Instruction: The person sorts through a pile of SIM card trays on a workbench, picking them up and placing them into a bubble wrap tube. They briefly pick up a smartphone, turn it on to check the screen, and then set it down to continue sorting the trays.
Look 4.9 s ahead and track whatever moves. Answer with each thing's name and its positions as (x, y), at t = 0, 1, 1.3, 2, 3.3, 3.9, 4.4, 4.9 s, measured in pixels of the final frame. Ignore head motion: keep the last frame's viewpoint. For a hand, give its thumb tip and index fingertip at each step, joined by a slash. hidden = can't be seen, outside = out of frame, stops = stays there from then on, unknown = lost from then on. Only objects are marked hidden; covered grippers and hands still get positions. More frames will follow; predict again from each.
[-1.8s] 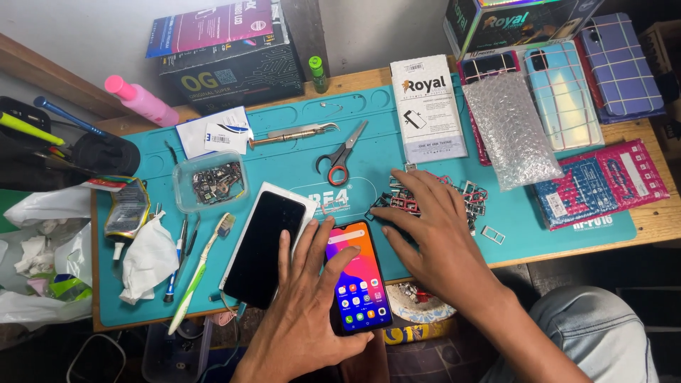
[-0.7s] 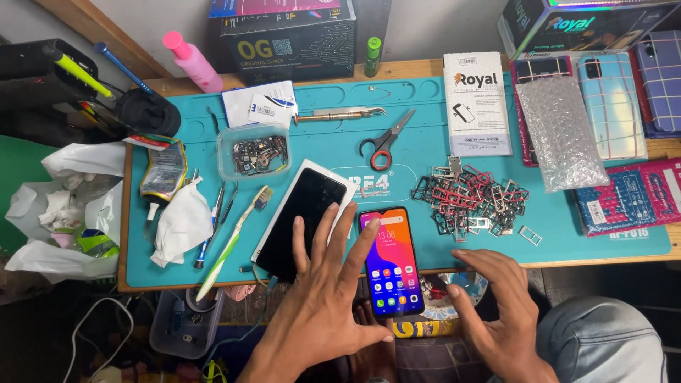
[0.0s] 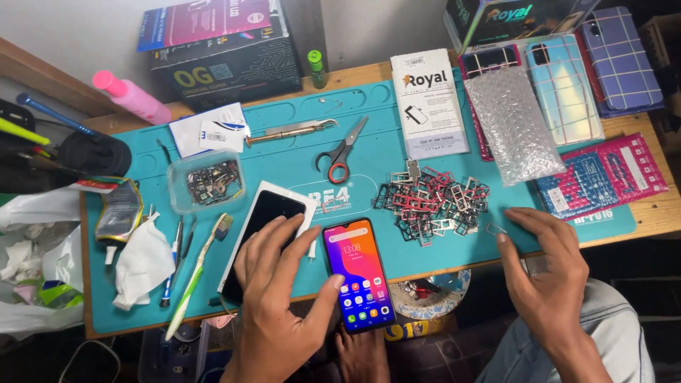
clear bubble wrap tube: (513, 126) (513, 126) (513, 126) (513, 126) (513, 126) (513, 126) (585, 218) (495, 288)
left hand: (341, 278)/(314, 232) (437, 225)/(440, 204) (462, 219)/(463, 206) (474, 219)/(474, 212) (448, 215)/(454, 205) (457, 213)/(457, 200) (414, 216)/(415, 203) (433, 247)/(415, 215)
right hand: (502, 235)/(507, 213) (464, 235)/(478, 208) (470, 235)/(481, 204) (495, 233)/(500, 232) (506, 235)/(509, 222) (474, 137)/(561, 76) (562, 234)/(607, 190) (464, 318)/(515, 251)

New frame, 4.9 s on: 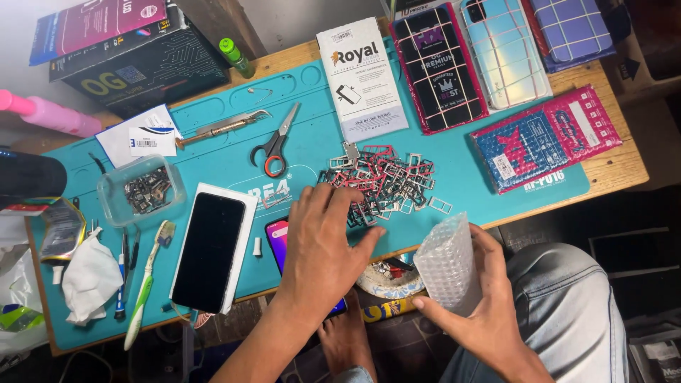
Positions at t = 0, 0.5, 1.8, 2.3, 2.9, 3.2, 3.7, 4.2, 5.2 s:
clear bubble wrap tube: (449, 266) (447, 261) (416, 262) (415, 265) (460, 258) (448, 256) (450, 252) (454, 247) (431, 253)
light blue SIM tray: hidden (359, 220) (366, 227) (369, 241) hidden hidden hidden hidden hidden
red SIM tray: hidden hidden (357, 188) (357, 188) (357, 188) (357, 188) (355, 200) (352, 219) (398, 234)
left hand: (382, 231)/(359, 200) (369, 223)/(362, 218) (352, 229)/(357, 217) (362, 235)/(366, 227) (334, 214)/(339, 201) (348, 212)/(346, 194) (347, 209)/(353, 196) (336, 214)/(360, 210) (395, 230)/(396, 231)
right hand: (417, 300)/(467, 226) (418, 288)/(464, 220) (405, 283)/(435, 223) (403, 287)/(433, 225) (432, 279)/(482, 230) (428, 278)/(472, 224) (430, 275)/(471, 220) (432, 270)/(478, 215) (418, 271)/(436, 223)

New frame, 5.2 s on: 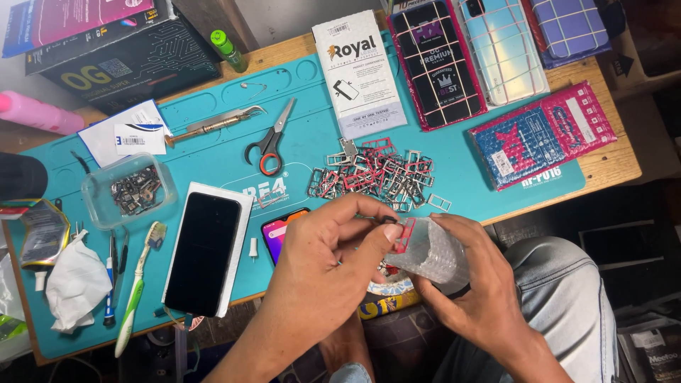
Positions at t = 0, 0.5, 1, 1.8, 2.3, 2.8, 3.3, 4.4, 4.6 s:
clear bubble wrap tube: (434, 253) (451, 246) (466, 244) (460, 242) (469, 239) (472, 236) (445, 247) (475, 229) (478, 228)
black SIM tray: hidden hidden hidden (318, 201) (313, 197) (327, 191) (380, 220) (395, 227) (402, 225)
left hand: (397, 230)/(399, 231) (357, 197)/(373, 188) (346, 227)/(334, 203) (311, 203)/(319, 198) (314, 194)/(308, 189) (325, 184)/(329, 191) (372, 206)/(370, 205) (383, 225)/(393, 211) (384, 215)/(383, 227)
right hand: (418, 270)/(437, 221) (428, 268)/(467, 212) (445, 265)/(484, 213) (439, 263)/(476, 210) (447, 263)/(487, 209) (449, 260)/(491, 208) (426, 269)/(458, 215) (448, 249)/(492, 195) (452, 250)/(496, 198)

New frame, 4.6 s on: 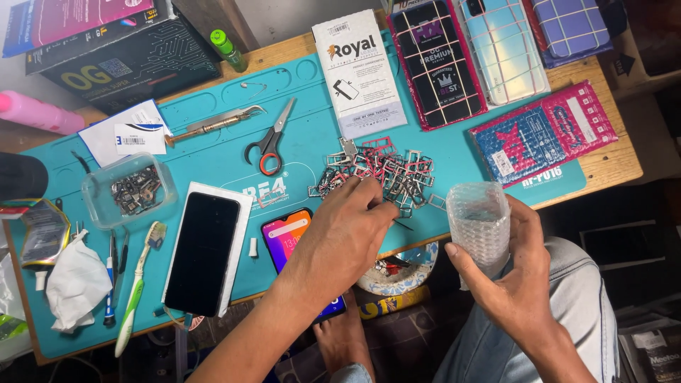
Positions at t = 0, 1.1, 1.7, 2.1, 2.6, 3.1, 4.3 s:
clear bubble wrap tube: (479, 228) (476, 228) (475, 232) (505, 223) (514, 221) (484, 231) (503, 228)
black SIM tray: (402, 224) (386, 203) hidden hidden hidden hidden hidden
dark gray SIM tray: hidden hidden hidden hidden (426, 190) (434, 189) (502, 227)
left hand: (384, 214)/(383, 226) (379, 201)/(387, 193) (401, 202)/(401, 208) (410, 188)/(418, 188) (423, 194)/(423, 193) (428, 181)/(425, 180) (406, 193)/(412, 195)
right hand: (452, 249)/(496, 198) (446, 251)/(493, 200) (454, 248)/(494, 201) (473, 244)/(520, 199) (484, 242)/(532, 193) (463, 248)/(500, 200) (477, 246)/(523, 195)

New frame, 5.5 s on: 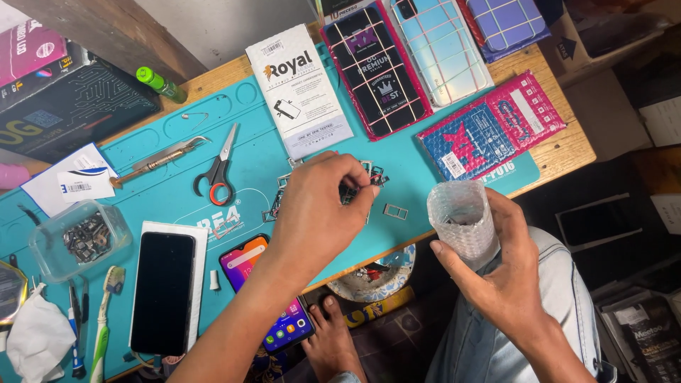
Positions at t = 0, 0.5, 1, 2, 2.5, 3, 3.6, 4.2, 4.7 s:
clear bubble wrap tube: (463, 222) (433, 223) (443, 218) (453, 222) (424, 233) (459, 222) (443, 217) (464, 216) (458, 213)
red SIM tray: hidden hidden hidden hidden hidden hidden (413, 200) (458, 203) hidden
left hand: (374, 187)/(365, 194) (395, 189)/(402, 203) (231, 204)/(240, 216) (350, 186)/(346, 193) (359, 240)/(363, 246) (356, 188)/(358, 181) (410, 200)/(410, 206) (375, 210)/(371, 194) (383, 177)/(384, 157)
right hand: (437, 246)/(477, 189) (412, 250)/(447, 188) (420, 246)/(454, 188) (428, 249)/(463, 188) (409, 259)/(434, 196) (431, 250)/(464, 190) (422, 245)/(454, 180) (436, 241)/(475, 179) (430, 241)/(467, 180)

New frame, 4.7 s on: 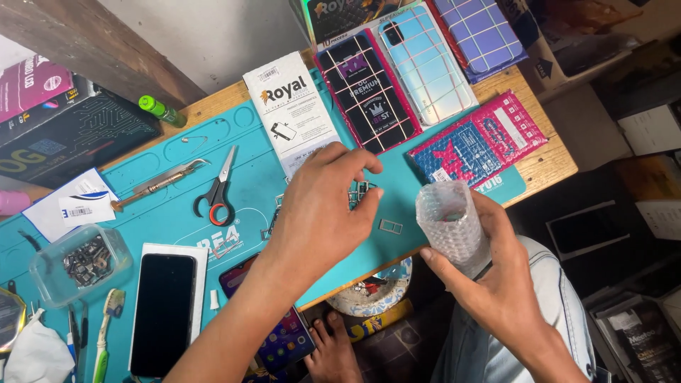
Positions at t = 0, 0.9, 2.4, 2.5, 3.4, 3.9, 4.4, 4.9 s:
clear bubble wrap tube: (451, 226) (435, 235) (440, 239) (437, 241) (439, 240) stops
left hand: (378, 192)/(379, 173) (389, 187)/(381, 183) (331, 179)/(343, 184) (329, 186)/(341, 190) (360, 238)/(360, 191) (365, 249)/(366, 214) (355, 238)/(364, 220) (355, 236)/(359, 223)
right hand: (426, 253)/(458, 193) (418, 262)/(447, 201) (416, 266)/(445, 201) (414, 268)/(441, 204) (415, 266)/(441, 206) (420, 263)/(447, 203) stops

